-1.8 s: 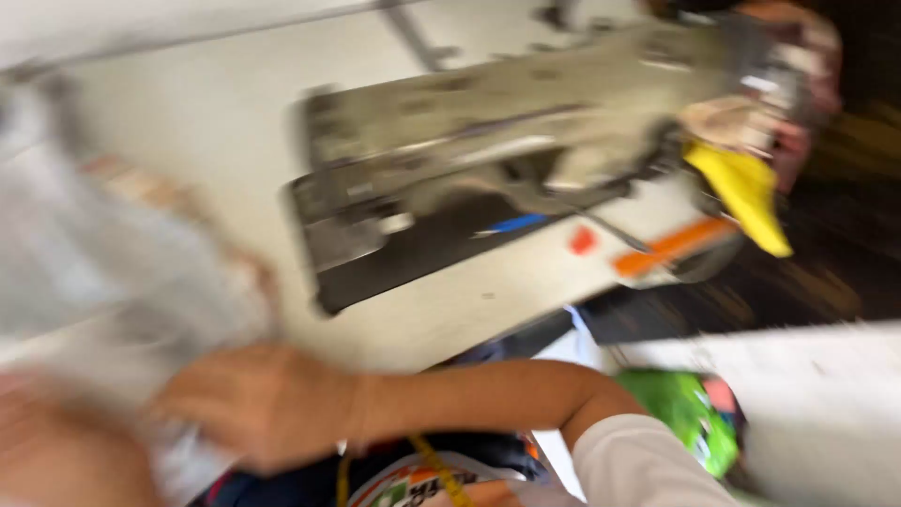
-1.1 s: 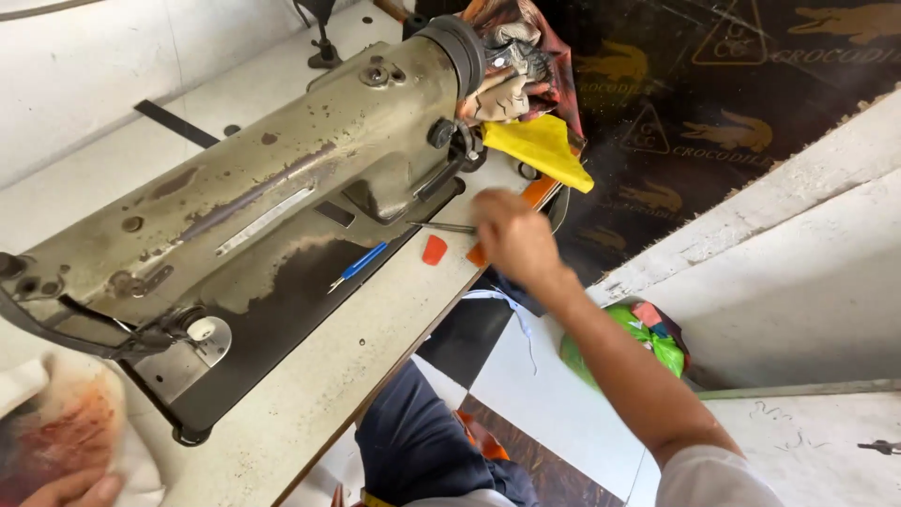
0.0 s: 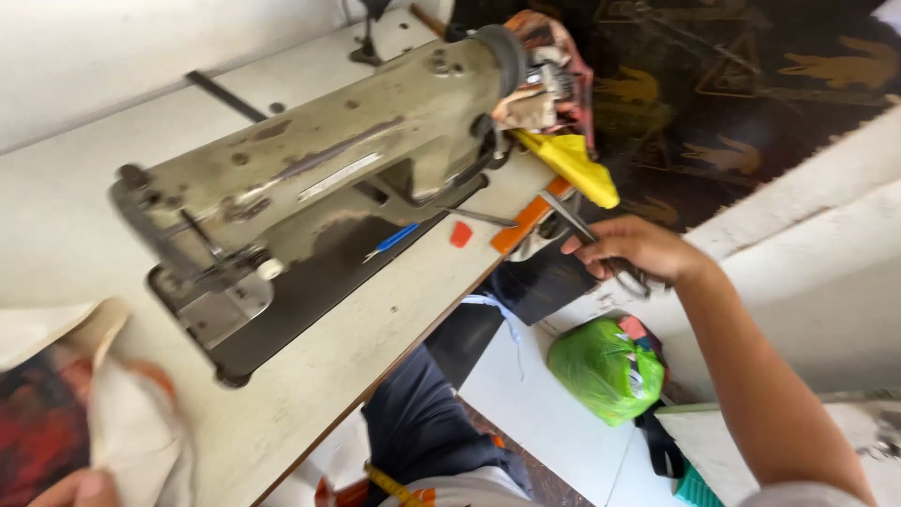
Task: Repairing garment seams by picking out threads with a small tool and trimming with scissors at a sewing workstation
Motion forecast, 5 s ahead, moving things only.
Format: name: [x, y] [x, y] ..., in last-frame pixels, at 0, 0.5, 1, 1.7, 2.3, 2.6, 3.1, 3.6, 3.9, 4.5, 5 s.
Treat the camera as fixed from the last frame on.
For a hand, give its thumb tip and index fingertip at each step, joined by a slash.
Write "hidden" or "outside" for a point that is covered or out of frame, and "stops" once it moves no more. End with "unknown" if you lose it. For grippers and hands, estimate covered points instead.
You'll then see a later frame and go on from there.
white garment with red and black print: [77, 408] outside outside outside outside outside outside outside outside outside outside
large metal scissors: [594, 242] [223, 443] [175, 483] [186, 477] [203, 462] [249, 479] [207, 454] [231, 426] [377, 305] [360, 281] [360, 281]
left hand: [161, 415]/[160, 407] outside/[126, 500] [97, 505]/[128, 491] [107, 501]/[141, 488] outside outside [141, 504]/outside [142, 493]/outside [145, 485]/[154, 478] [191, 495]/[194, 487] [181, 485]/[174, 479]
right hand: [584, 251]/[578, 260] [251, 435]/[235, 455] [185, 492]/[214, 490] [185, 499]/[213, 495] [199, 487]/[219, 493] [201, 500]/[217, 505] [210, 463]/[212, 452] [224, 463]/[217, 457] [307, 332]/[281, 327] [205, 447]/[216, 466] [212, 457]/[208, 466]

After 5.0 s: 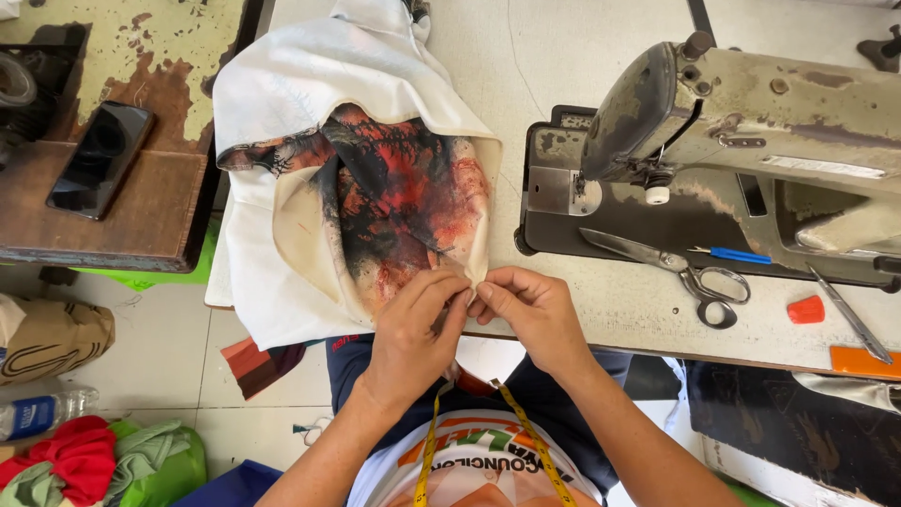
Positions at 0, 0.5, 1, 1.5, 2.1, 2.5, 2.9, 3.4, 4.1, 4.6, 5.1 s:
white garment with red and black print: [355, 172] [359, 171] [361, 168] [359, 168] [360, 167] [359, 168] [354, 167] [335, 172] [326, 179] stops
left hand: [469, 289]/[471, 282] [468, 283]/[466, 286] [470, 284]/[478, 275] [465, 281]/[463, 286] [483, 293]/[468, 280] [480, 270]/[463, 273] [465, 276]/[469, 265] [445, 276]/[446, 262] [440, 253]/[446, 251] [433, 248]/[442, 252] [437, 256]/[443, 254]
right hand: [479, 287]/[470, 289] [473, 291]/[468, 295] [478, 285]/[475, 290] [468, 294]/[471, 295] [474, 289]/[472, 288] [468, 291]/[468, 289] [485, 271]/[474, 261] [461, 253]/[450, 254] [445, 265]/[440, 261] [469, 241]/[448, 229] [449, 256]/[441, 261]

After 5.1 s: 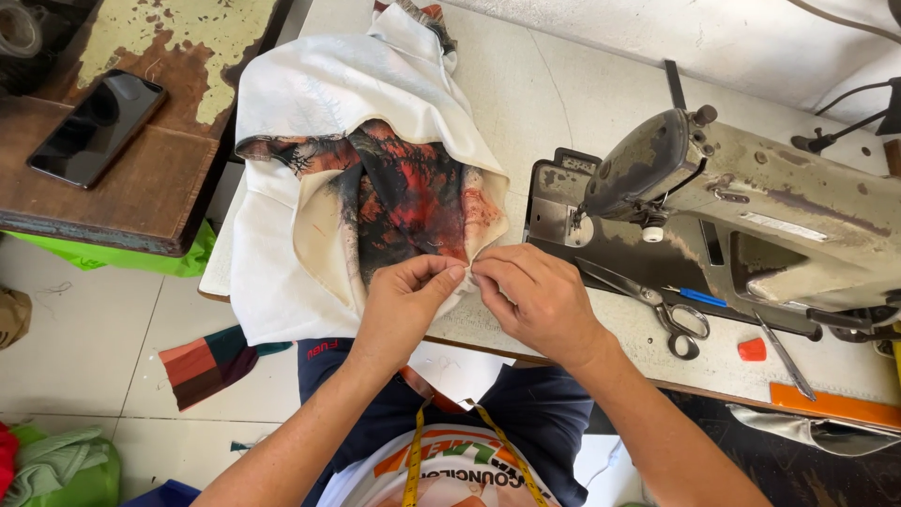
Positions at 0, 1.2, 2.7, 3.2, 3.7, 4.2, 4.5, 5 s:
white garment with red and black print: [366, 177] [365, 176] [365, 174] [367, 174] [365, 175] [364, 175] [383, 190] [428, 172]
left hand: [461, 266]/[465, 266] [460, 265]/[464, 264] [456, 266]/[466, 262] [451, 261]/[461, 256] [452, 273]/[462, 271] [458, 275]/[463, 271] [458, 297]/[458, 303] [461, 306]/[450, 311]
right hand: [479, 266]/[473, 269] [468, 267]/[469, 266] [479, 268]/[469, 261] [479, 266]/[476, 256] [481, 263]/[479, 275] [472, 285]/[464, 281] [527, 299]/[524, 287] [722, 311]/[722, 283]

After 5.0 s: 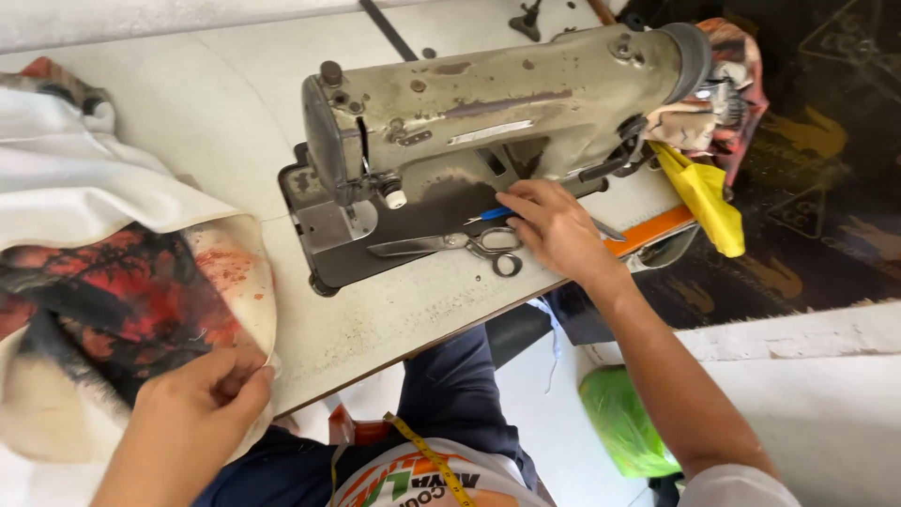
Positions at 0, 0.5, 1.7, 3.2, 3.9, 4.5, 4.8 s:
white garment with red and black print: [113, 275] [63, 307] [70, 301] [40, 309] [21, 329] outside [27, 339]
blue seam ripper: [493, 214] [480, 250] [337, 331] hidden [479, 209] stops
left hand: [262, 379]/[257, 389] [295, 308]/[305, 329] [304, 310]/[319, 312] [275, 337]/[287, 358] [264, 381]/[273, 374] [194, 417]/[213, 402] [271, 417]/[275, 407]
right hand: [515, 219]/[499, 196] [480, 267]/[469, 241] [336, 344]/[314, 324] [445, 210]/[439, 192] [286, 350]/[284, 366] [264, 352]/[281, 377] [308, 389]/[296, 387]

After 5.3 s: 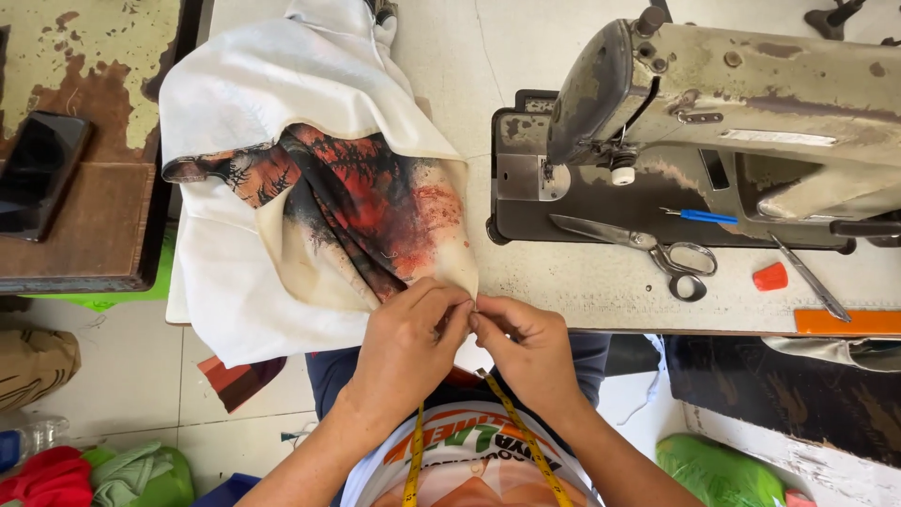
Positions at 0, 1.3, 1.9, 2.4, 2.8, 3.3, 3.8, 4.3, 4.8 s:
white garment with red and black print: [313, 180] [294, 177] [288, 180] [283, 181] [286, 179] [292, 180] [290, 184] [303, 179] [307, 180]
left hand: [466, 301]/[468, 304] [400, 283]/[396, 259] [398, 273]/[378, 247] [390, 274]/[378, 249] [394, 276]/[382, 252] [386, 275]/[374, 257] [422, 328]/[435, 318] [457, 287]/[458, 283] [433, 276]/[436, 278]
right hand: [474, 320]/[465, 306] [433, 264]/[410, 250] [442, 251]/[406, 245] [411, 269]/[400, 266] [412, 264]/[408, 272] [417, 285]/[420, 291] [441, 287]/[451, 312] [457, 300]/[444, 289] [454, 300]/[438, 297]

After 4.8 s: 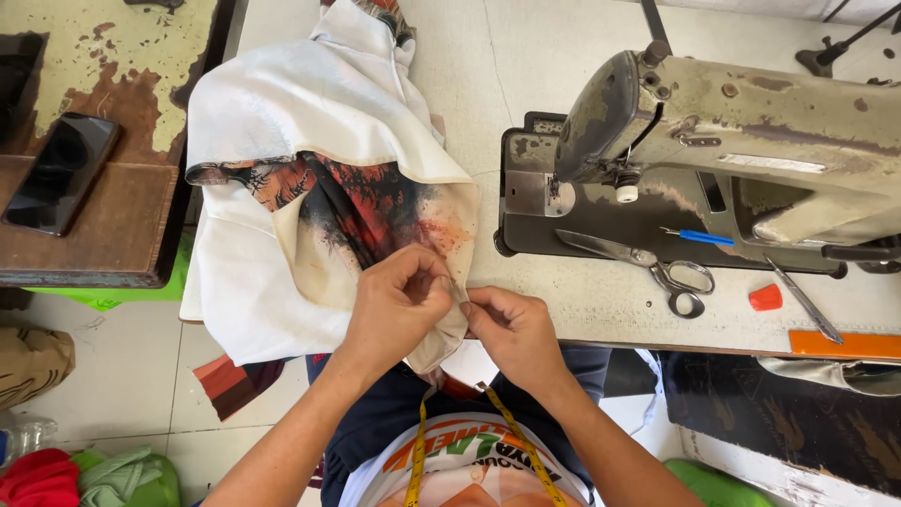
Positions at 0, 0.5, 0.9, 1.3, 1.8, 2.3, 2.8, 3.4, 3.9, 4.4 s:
white garment with red and black print: [331, 186] [332, 182] [323, 185] [319, 187] [320, 186] [314, 186] [305, 192] stops
left hand: [445, 282]/[449, 284] [433, 233]/[431, 228] [421, 270]/[426, 255] [419, 275]/[413, 246] [419, 278]/[410, 245] [412, 285]/[405, 250] [402, 281]/[411, 264] [415, 281]/[423, 279] [408, 275]/[422, 269] [421, 283]/[434, 271]
right hand: [464, 307]/[449, 304] [468, 306]/[461, 305] [471, 263]/[455, 247] [431, 287]/[437, 268] [439, 266]/[432, 264] [439, 274]/[423, 259] [430, 260]/[428, 270] [430, 276]/[426, 276] [463, 250]/[438, 233] [431, 270]/[426, 284]

